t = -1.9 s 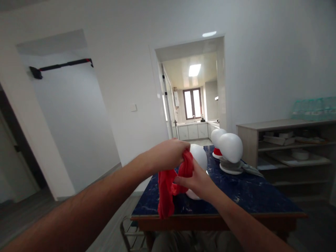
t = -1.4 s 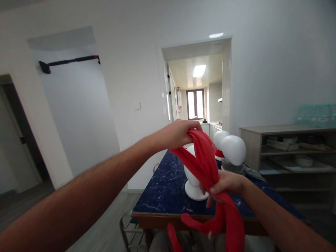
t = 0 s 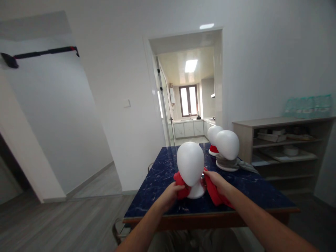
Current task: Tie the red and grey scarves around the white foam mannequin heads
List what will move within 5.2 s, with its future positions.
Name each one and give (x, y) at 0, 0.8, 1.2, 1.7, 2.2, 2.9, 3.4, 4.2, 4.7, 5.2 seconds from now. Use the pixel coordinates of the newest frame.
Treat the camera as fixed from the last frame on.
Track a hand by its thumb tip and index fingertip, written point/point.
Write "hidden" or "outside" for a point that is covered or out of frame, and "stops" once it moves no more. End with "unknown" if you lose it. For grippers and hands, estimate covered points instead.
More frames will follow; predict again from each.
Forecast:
red scarf: (202, 187) (195, 190) (190, 190) (196, 195) (197, 194) (191, 192) (188, 193) (189, 200) (191, 197) (198, 196)
left hand: (185, 188)/(186, 183) (185, 191)/(185, 182) (171, 188)/(172, 180) (195, 197)/(195, 191) (198, 196)/(197, 190) (195, 194)/(197, 186) unknown
right hand: (202, 171)/(201, 178) (198, 175)/(197, 178) (200, 175)/(200, 180) (199, 176)/(197, 180) (201, 184)/(201, 180) (189, 193)/(189, 193) (199, 192)/(195, 182) (199, 190)/(194, 188) (194, 197)/(198, 193) (203, 198)/(201, 193)

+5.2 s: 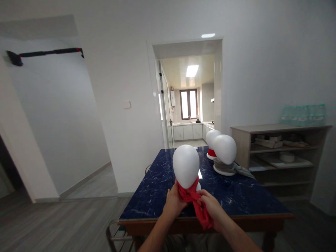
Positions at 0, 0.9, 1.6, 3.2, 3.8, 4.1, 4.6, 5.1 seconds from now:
red scarf: (194, 199) (200, 190) (203, 188) hidden (262, 192) stops
white foam mannequin head: (186, 171) (187, 171) (187, 171) hidden (248, 171) stops
left hand: (192, 201)/(182, 178) (190, 202)/(177, 177) (190, 202)/(177, 177) (190, 205)/(187, 187) (168, 184)/(167, 177) (162, 183)/(160, 178) stops
right hand: (200, 201)/(197, 197) (232, 197)/(233, 202) (214, 183)/(210, 171) unknown

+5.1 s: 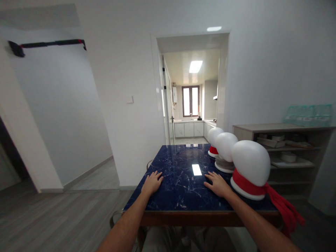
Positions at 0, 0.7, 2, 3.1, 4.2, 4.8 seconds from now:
red scarf: (262, 190) (262, 190) (262, 190) (249, 185) (183, 170) (197, 172)
white foam mannequin head: (250, 169) (250, 169) (250, 169) (247, 167) (183, 156) (184, 155)
right hand: (204, 183)/(205, 175) (205, 183)/(205, 175) (205, 183)/(205, 176) (238, 155)/(249, 142) (175, 148)/(182, 137) (200, 160)/(199, 156)

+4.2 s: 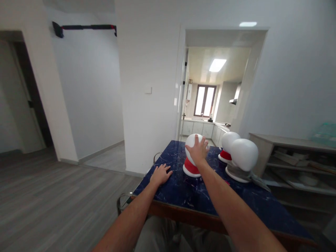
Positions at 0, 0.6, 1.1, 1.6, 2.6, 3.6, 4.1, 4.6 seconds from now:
red scarf: (193, 168) (206, 172) (202, 168) (207, 175) (255, 209) (224, 194) (235, 163) (242, 191)
left hand: (172, 171)/(170, 166) (173, 171)/(170, 165) (195, 176)/(186, 161) (194, 175)/(188, 162) (172, 179)/(174, 177) (234, 242)/(224, 212) (212, 191)/(216, 182) (189, 180)/(195, 179)
right hand: (188, 144)/(197, 134) (211, 161)/(211, 158) (201, 168)/(200, 161) (215, 176)/(215, 178) (283, 177)/(284, 174) (210, 157)/(211, 153) (277, 124)/(282, 123) (275, 162)/(277, 157)

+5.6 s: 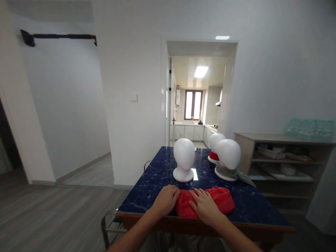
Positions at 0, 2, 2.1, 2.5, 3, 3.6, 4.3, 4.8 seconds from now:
red scarf: (207, 202) (201, 204) stops
white foam mannequin head: (184, 159) hidden (163, 143) stops
white foam mannequin head: (228, 158) (228, 158) (228, 158) (228, 158) (228, 157) (183, 157) stops
grey scarf: (233, 174) (233, 174) (233, 174) (233, 174) (230, 172) (204, 175) (209, 175) (205, 177)
right hand: (190, 201)/(189, 191) (225, 183)/(227, 188) (225, 181)/(228, 185) (230, 167)/(250, 160) (220, 146)/(230, 138) (176, 146)/(187, 137) (191, 174)/(189, 168) (205, 180)/(205, 180)

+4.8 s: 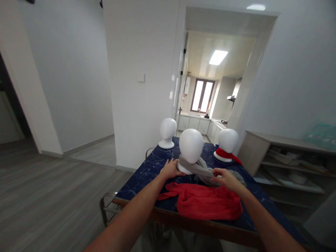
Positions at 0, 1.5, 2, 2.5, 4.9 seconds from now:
grey scarf: (210, 174) hidden hidden (210, 192) (215, 191)
left hand: (185, 175)/(181, 160) (183, 174)/(179, 164) (179, 171)/(180, 158) (173, 168)/(180, 161) (172, 161)/(168, 156)

